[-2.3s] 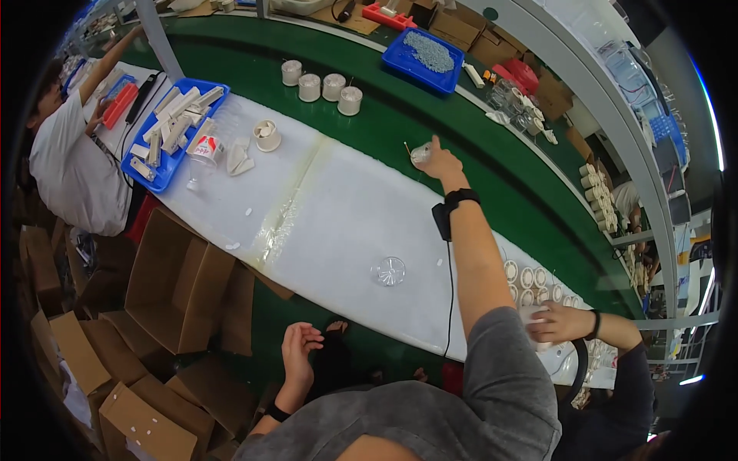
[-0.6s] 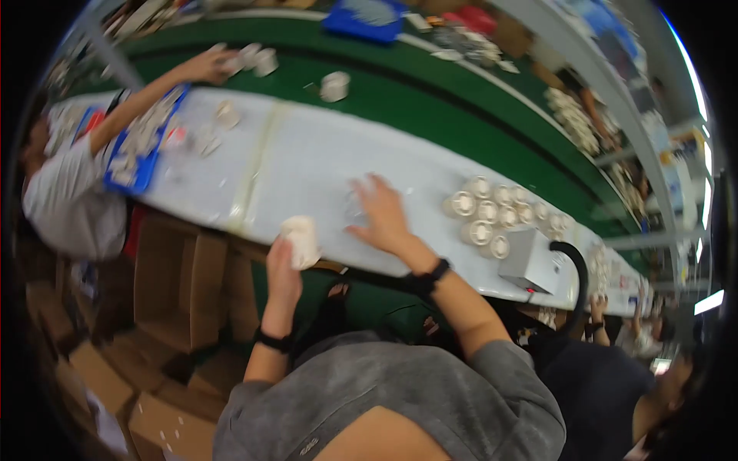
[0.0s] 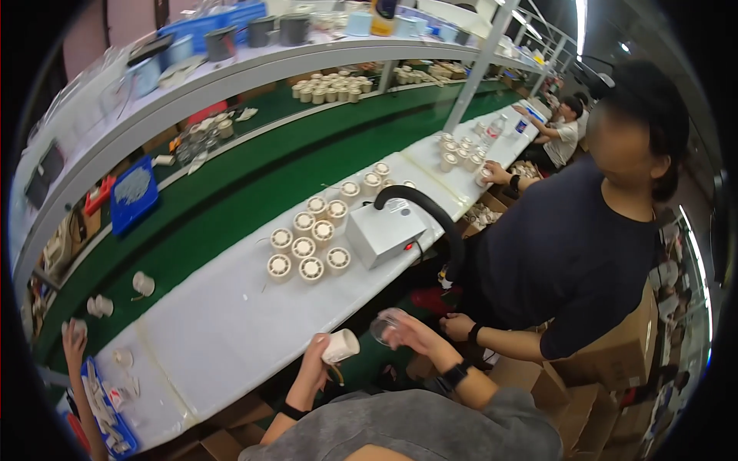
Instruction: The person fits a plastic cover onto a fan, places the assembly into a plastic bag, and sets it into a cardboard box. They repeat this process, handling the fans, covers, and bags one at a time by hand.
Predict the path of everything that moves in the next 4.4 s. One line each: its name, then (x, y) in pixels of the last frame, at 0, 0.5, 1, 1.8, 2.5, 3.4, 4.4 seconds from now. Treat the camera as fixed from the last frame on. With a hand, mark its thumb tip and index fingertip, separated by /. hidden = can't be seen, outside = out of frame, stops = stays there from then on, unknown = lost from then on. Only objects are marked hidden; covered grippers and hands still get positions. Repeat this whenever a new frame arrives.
white cylindrical fan: (340, 346) (406, 307) (422, 306) (419, 307) (370, 338) (399, 322) (407, 340)
clear plastic cover: (386, 330) (464, 355) (481, 362) (477, 351) (428, 299) (428, 342) (434, 337)
left hand: (321, 335)/(332, 336) (392, 296)/(409, 302) (410, 297)/(423, 303) (408, 300)/(422, 303) (359, 335)/(368, 333) (394, 312)/(395, 322) (403, 332)/(405, 333)
right hand: (398, 315)/(381, 318) (474, 346)/(458, 344) (491, 353)/(475, 351) (484, 343)/(470, 339) (440, 294)/(424, 296) (415, 357)/(424, 335) (436, 348)/(429, 318)

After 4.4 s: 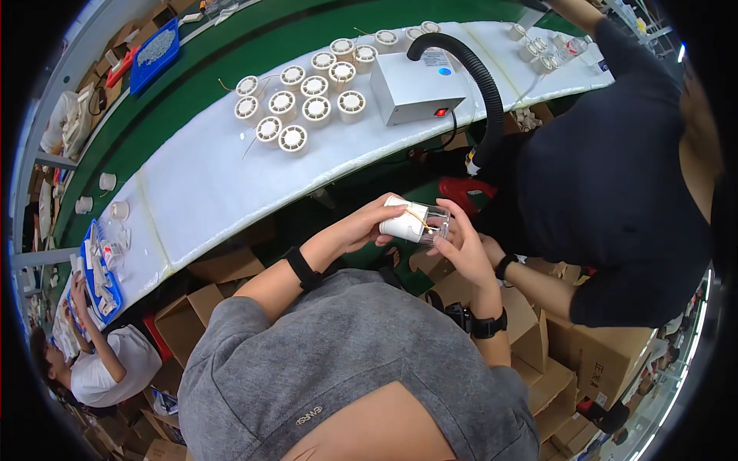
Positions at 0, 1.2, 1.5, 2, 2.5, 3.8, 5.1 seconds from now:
white cylindrical fan: (404, 219) (434, 230) (432, 231) (434, 231) (439, 235) (203, 103) (142, 138)
clear plastic cover: (434, 225) (451, 237) (449, 238) (450, 236) (457, 241) (185, 117) hidden
left hand: (401, 206)/(406, 210) (420, 217)/(438, 198) (424, 214)/(439, 201) (421, 203)/(438, 209) (422, 217)/(443, 202) (195, 281)/(205, 268) (390, 211)/(393, 228)
right hand: (434, 240)/(438, 201) (439, 261)/(449, 213) (439, 256)/(451, 211) (453, 251)/(457, 231) (439, 262)/(459, 218) (182, 119)/(176, 100) (515, 323)/(504, 318)

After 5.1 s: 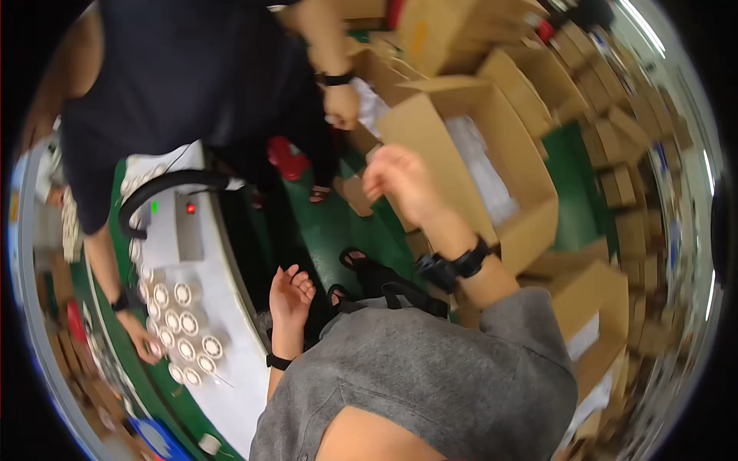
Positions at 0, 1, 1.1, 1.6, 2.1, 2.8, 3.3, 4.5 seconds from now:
clear plastic cover: hidden hidden hidden hidden (488, 156) (326, 380) (263, 427) hidden
clear plastic cover: hidden hidden hidden hidden (496, 160) (290, 350) (223, 399) (227, 386)
clear plastic bags: hidden hidden hidden hidden (492, 156) (309, 375) (262, 429) (238, 452)
left hand: (276, 270)/(293, 269) (330, 248)/(339, 261) (335, 248)/(343, 260) (342, 256)/(348, 265) (364, 236)/(367, 244) (295, 382)/(305, 360) (255, 437)/(256, 428) (222, 452)/(229, 453)
right hand: (384, 164)/(375, 178) (470, 160)/(476, 159) (474, 163)/(476, 163) (478, 161)/(479, 166) (490, 155)/(491, 160) (326, 379)/(319, 371) (222, 411)/(232, 411) (223, 398)/(232, 400)

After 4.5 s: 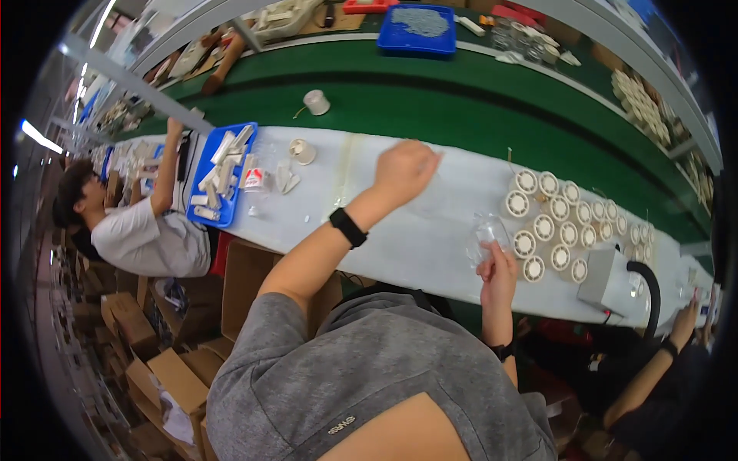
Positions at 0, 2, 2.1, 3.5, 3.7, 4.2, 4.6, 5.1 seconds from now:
clear plastic cover: hidden hidden hidden (382, 201) (381, 208) (401, 185) stops
clear plastic cover: (489, 234) (423, 199) (427, 194) (433, 198) stops
white cylindrical fan: hidden hidden hidden (480, 167) (489, 194) (484, 209) stops
clear plastic bags: (422, 184) (409, 198) (405, 190) (345, 219) (345, 222) (369, 246) (402, 277) (481, 326)
left hand: (436, 164)/(426, 168) (397, 179)/(410, 174) (390, 173)/(402, 167) (393, 207)/(375, 195) (388, 208)/(375, 191) (389, 202)/(382, 188) (403, 219)/(411, 241) (495, 287)/(494, 299)
right hand: (497, 243)/(485, 245) (423, 215)/(432, 188) (429, 210)/(439, 184) (478, 175)/(484, 157) (473, 203)/(494, 192) (471, 227)/(509, 221) (406, 257)/(408, 241) (489, 352)/(502, 347)

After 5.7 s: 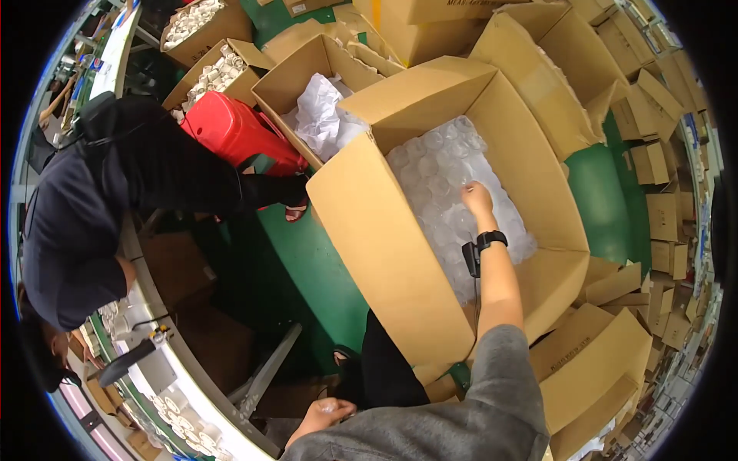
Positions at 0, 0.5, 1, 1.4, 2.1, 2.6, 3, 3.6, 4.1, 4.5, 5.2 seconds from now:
clear plastic cover: hidden hidden (295, 408) outside outside outside stops
clear plastic cover: hidden hidden (254, 402) outside (257, 442) (268, 445) (267, 444) (264, 453) outside outside outside
clear plastic bags: (329, 407) (313, 425) (295, 443) outside outside outside outside outside outside outside outside
left hand: (350, 405)/(342, 411) (321, 374)/(329, 384) (263, 441)/(276, 417) outside outside outside outside outside outside outside outside
right hand: (465, 184)/(469, 187) (479, 181)/(481, 179) (278, 426)/(269, 424) outside (246, 448)/(250, 450) (253, 447)/(256, 449) (253, 446)/(257, 450) (253, 459)/(260, 458) outside outside outside

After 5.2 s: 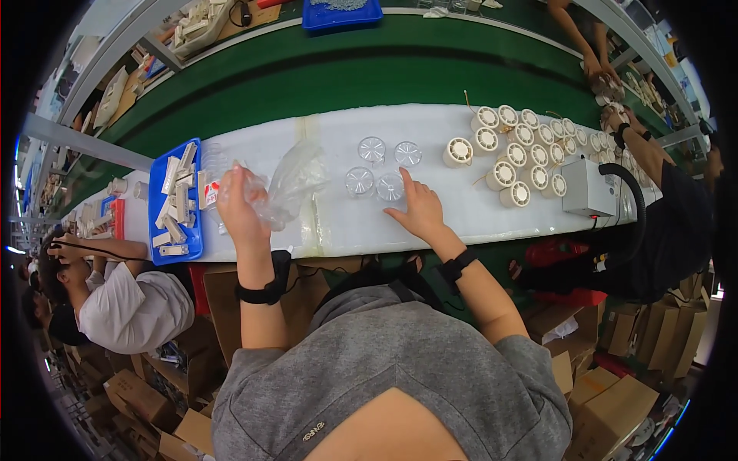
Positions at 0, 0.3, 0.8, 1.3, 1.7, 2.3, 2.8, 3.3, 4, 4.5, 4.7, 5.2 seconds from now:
clear plastic cover: hidden hidden hidden hidden hidden (535, 421) (477, 294) (317, 159) (339, 134) (340, 119) (342, 104) (342, 76)
clear cover in plastic bag: hidden hidden hidden hidden hidden (552, 416) (508, 273) (449, 194) (455, 177) (439, 171) (438, 176) (393, 181)
clear plastic bags: (280, 187) (334, 242) (439, 332) (474, 368) (467, 366) (521, 408) (452, 328) (305, 167) (329, 131) (327, 118) (329, 117) (390, 226)
left hand: (241, 165)/(258, 171) (354, 219)/(347, 228) (429, 342)/(422, 335) (490, 358)/(487, 356) (477, 357)/(473, 353) (542, 394)/(532, 401) (478, 291)/(485, 290) (319, 161)/(304, 167) (332, 122)/(325, 125) (327, 115)/(321, 120) (319, 95)/(310, 94) (376, 182)/(389, 182)
right hand: (387, 211)/(401, 173) (388, 204)/(406, 169) (563, 393)/(564, 386) (515, 422)/(511, 422) (506, 394)/(504, 398) (542, 428)/(544, 424) (497, 310)/(501, 298) (460, 206)/(448, 209) (468, 189)/(455, 193) (453, 181)/(443, 190) (450, 183)/(442, 192) (414, 200)/(404, 193)

